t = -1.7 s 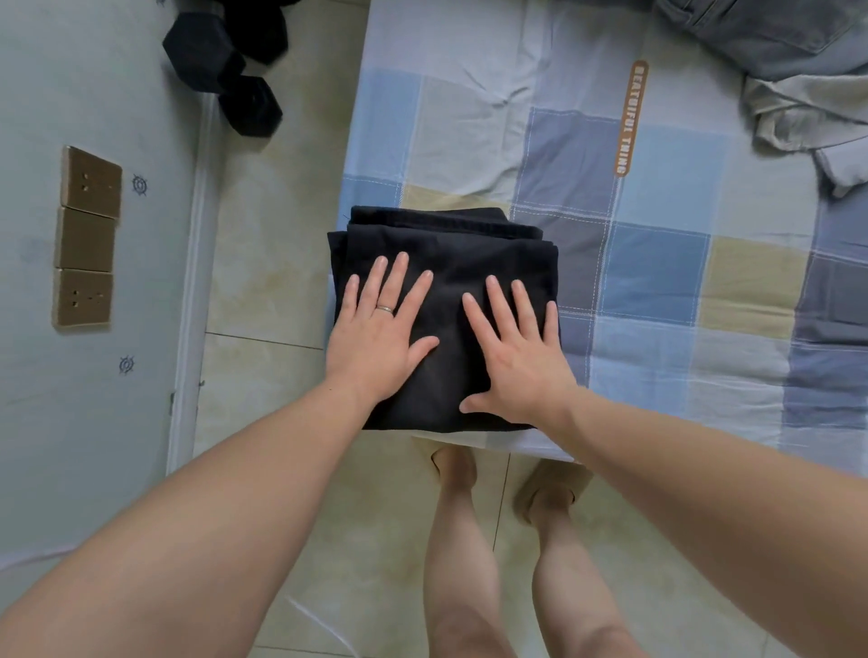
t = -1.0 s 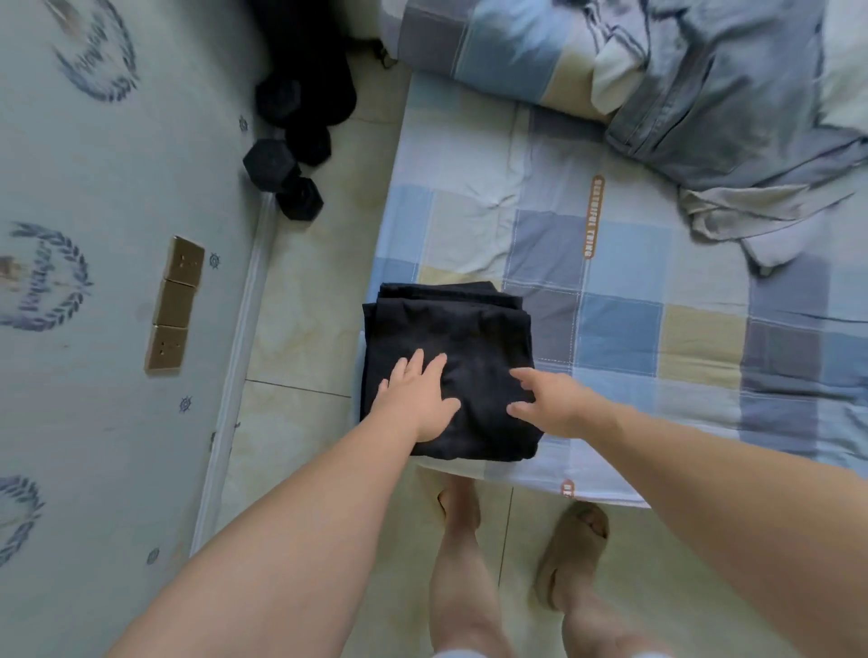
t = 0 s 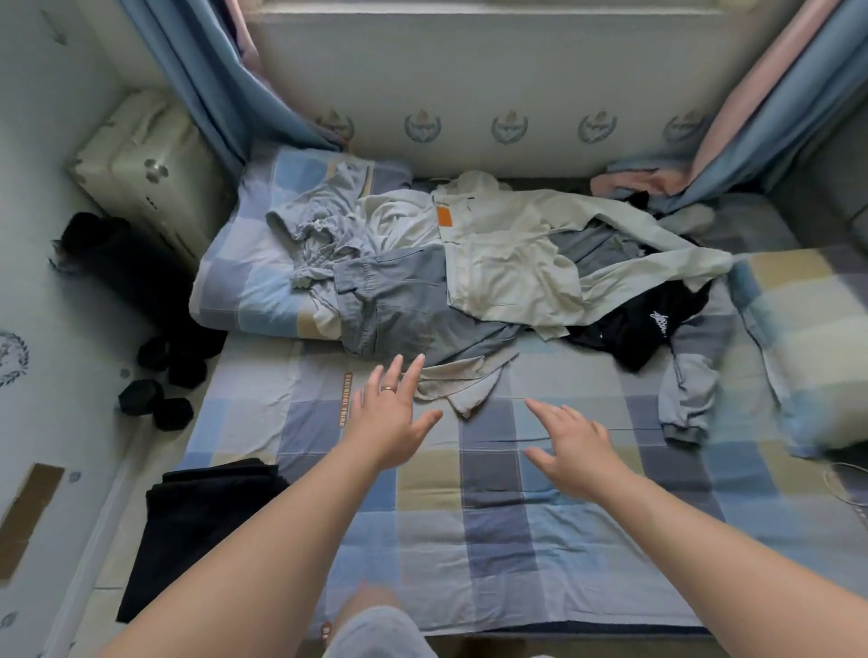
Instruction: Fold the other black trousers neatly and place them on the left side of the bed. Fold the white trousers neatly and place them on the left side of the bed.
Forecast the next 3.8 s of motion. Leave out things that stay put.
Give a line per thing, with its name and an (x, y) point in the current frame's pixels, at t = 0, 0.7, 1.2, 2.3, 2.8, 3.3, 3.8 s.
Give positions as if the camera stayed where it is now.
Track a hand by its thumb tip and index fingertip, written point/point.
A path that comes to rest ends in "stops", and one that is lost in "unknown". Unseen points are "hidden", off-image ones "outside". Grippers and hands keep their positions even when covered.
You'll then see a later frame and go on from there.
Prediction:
white trousers: (536, 258) (536, 258) (536, 258) (535, 258) (539, 262) (538, 286) (536, 271)
left hand: (437, 404)/(419, 352) (509, 327)/(504, 300) (573, 285)/(567, 259) (604, 307)/(602, 287) (592, 322)/(597, 301) (583, 348)/(578, 348) (580, 355)/(577, 357)
right hand: (523, 441)/(528, 393) (578, 360)/(585, 334) (628, 330)/(640, 303) (623, 286)/(630, 278) (643, 302)/(643, 299) (594, 368)/(599, 369) (556, 313)/(553, 321)

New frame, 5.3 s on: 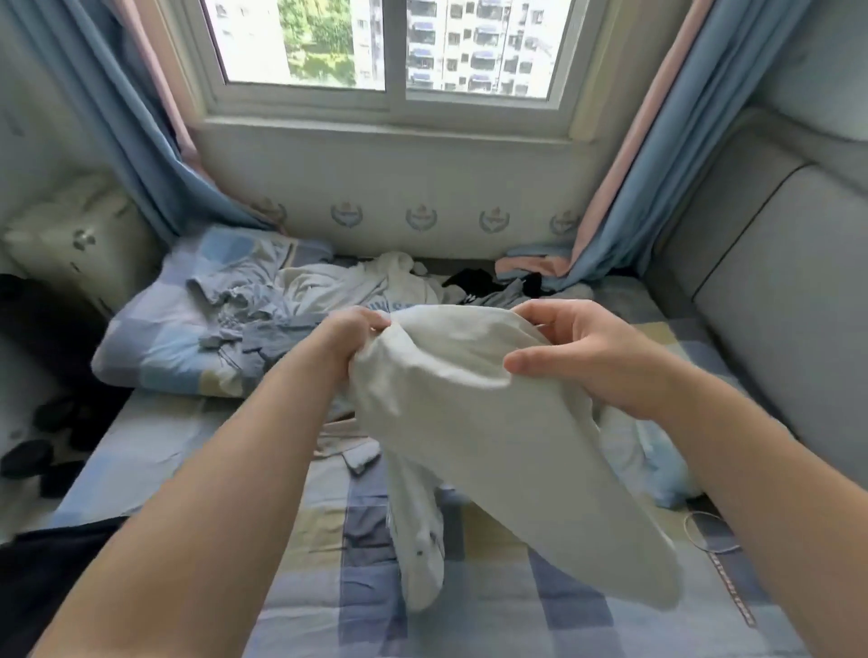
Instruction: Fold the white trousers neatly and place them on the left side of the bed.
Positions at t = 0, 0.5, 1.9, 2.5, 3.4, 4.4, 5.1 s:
white trousers: (475, 421) (332, 463) (523, 370) (614, 457) (536, 455) (562, 446) (555, 476)
left hand: (390, 327)/(394, 335) (344, 335)/(337, 341) (524, 108)/(534, 144) (627, 372)/(625, 364) (620, 255)/(613, 248) (585, 286)/(575, 315) (527, 332)/(504, 329)
right hand: (510, 368)/(492, 342) (335, 295)/(335, 284) (645, 155)/(676, 117) (664, 233)/(646, 240) (568, 381)/(565, 370) (665, 356)/(713, 314) (617, 310)/(593, 315)

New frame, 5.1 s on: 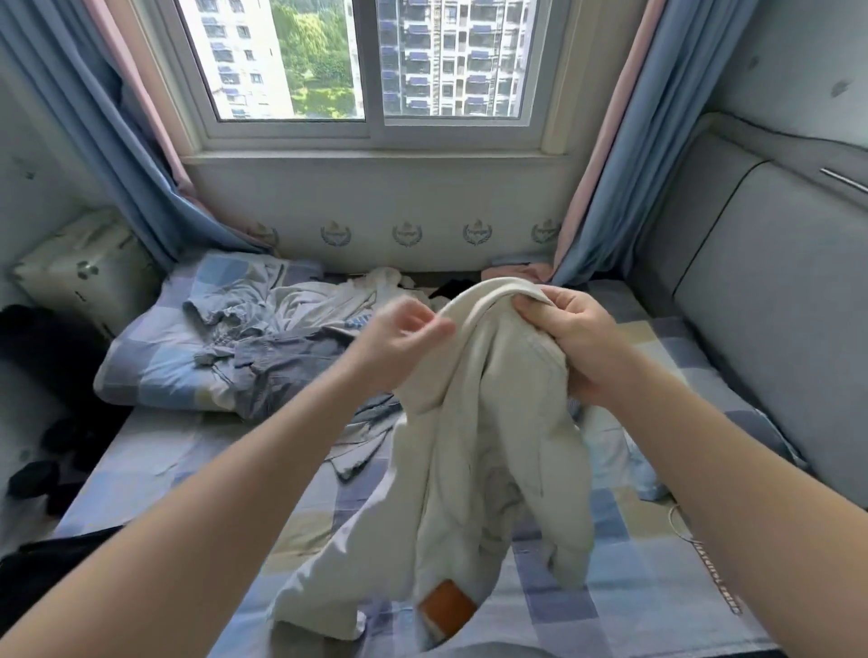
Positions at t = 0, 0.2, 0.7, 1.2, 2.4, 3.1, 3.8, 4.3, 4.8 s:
white trousers: (475, 448) (500, 436) (444, 449) (455, 437) (437, 438) (499, 467) (450, 436) (479, 489) (440, 476)
left hand: (450, 323)/(435, 323) (477, 379)/(476, 376) (478, 283)/(489, 305) (424, 258)/(406, 283) (437, 264)/(460, 284) (498, 383)/(479, 375) (418, 309)/(429, 323) (451, 365)/(464, 357) (469, 335)/(468, 315)
right hand: (514, 298)/(496, 303) (543, 276)/(518, 283) (553, 337)/(571, 319) (495, 364)/(523, 384) (460, 434)/(492, 343) (495, 328)/(492, 330) (523, 340)/(520, 352) (507, 360)/(511, 367) (462, 400)/(464, 374)

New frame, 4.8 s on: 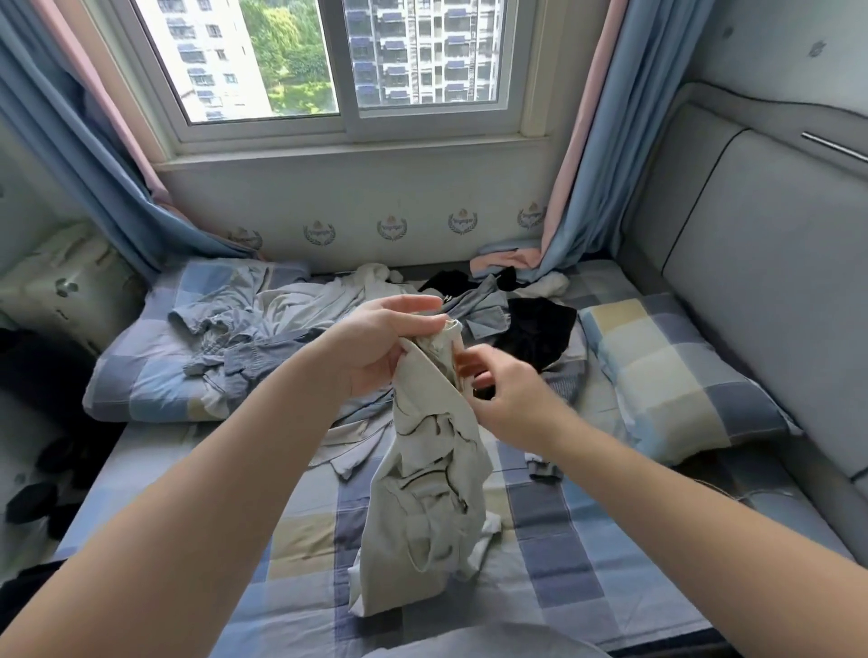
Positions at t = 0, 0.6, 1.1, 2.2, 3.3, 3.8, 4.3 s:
white trousers: (427, 475) (478, 485) (442, 475) (420, 468) (421, 471) (410, 474) (396, 411)
left hand: (447, 329)/(447, 308) (448, 356)/(435, 339) (355, 353)/(367, 347) (284, 406)/(284, 399) (251, 422)/(254, 419) (221, 414)/(248, 406) (201, 308)/(203, 305)
right hand: (446, 396)/(448, 369) (466, 313)/(472, 321) (546, 356)/(532, 358) (601, 352)/(588, 354) (586, 358)/(568, 357) (571, 350)/(540, 346) (558, 271)/(546, 262)

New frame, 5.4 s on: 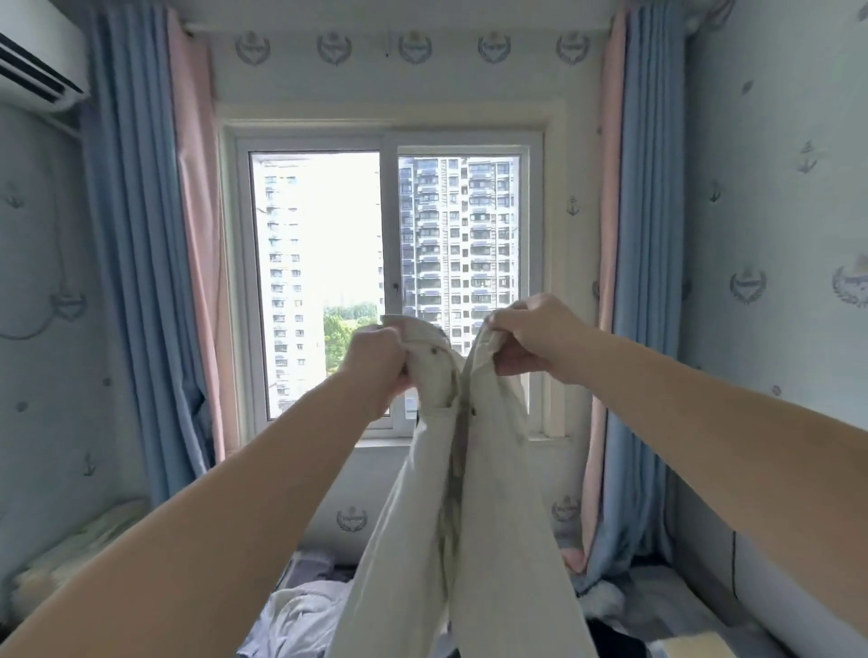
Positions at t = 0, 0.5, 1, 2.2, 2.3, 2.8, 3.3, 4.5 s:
white trousers: (468, 516) (490, 494) (408, 462) outside outside hidden hidden outside
left hand: (399, 352)/(416, 340) (489, 388)/(493, 342) (377, 300)/(383, 300) (129, 249)/(135, 252) (97, 229)/(112, 241) outside (32, 294)/(69, 345) outside/(294, 653)
right hand: (488, 327)/(490, 334) (458, 317)/(470, 329) (483, 322)/(468, 361) (289, 192)/(307, 207) (285, 162)/(328, 207) outside (322, 157)/(378, 222) outside/(357, 626)

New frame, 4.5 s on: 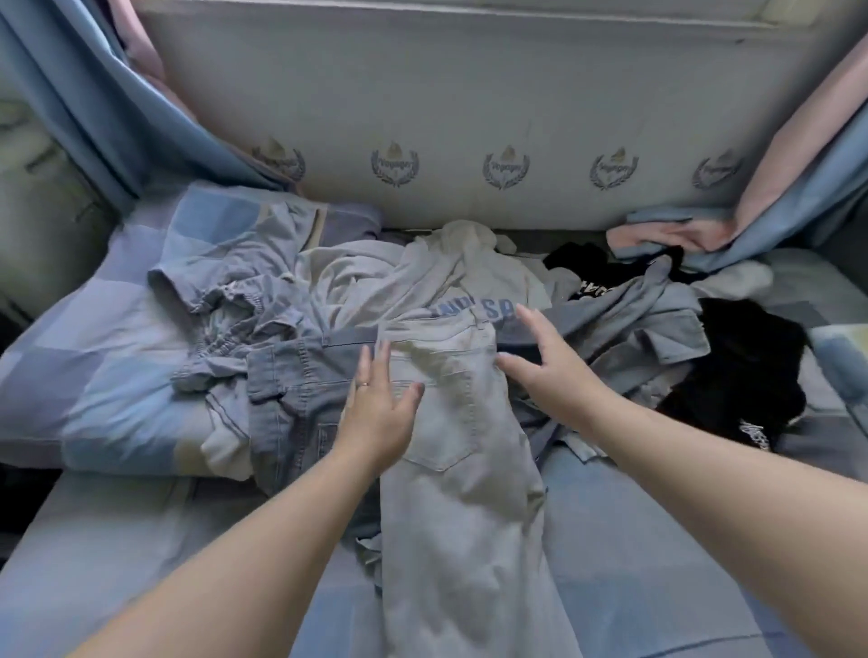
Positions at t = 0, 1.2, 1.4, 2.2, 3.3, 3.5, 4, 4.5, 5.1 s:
white trousers: (461, 516) outside outside outside outside outside hidden hidden hidden
left hand: (419, 381)/(387, 337) outside outside outside outside outside unknown
right hand: (492, 353)/(511, 303) outside outside outside outside outside unknown

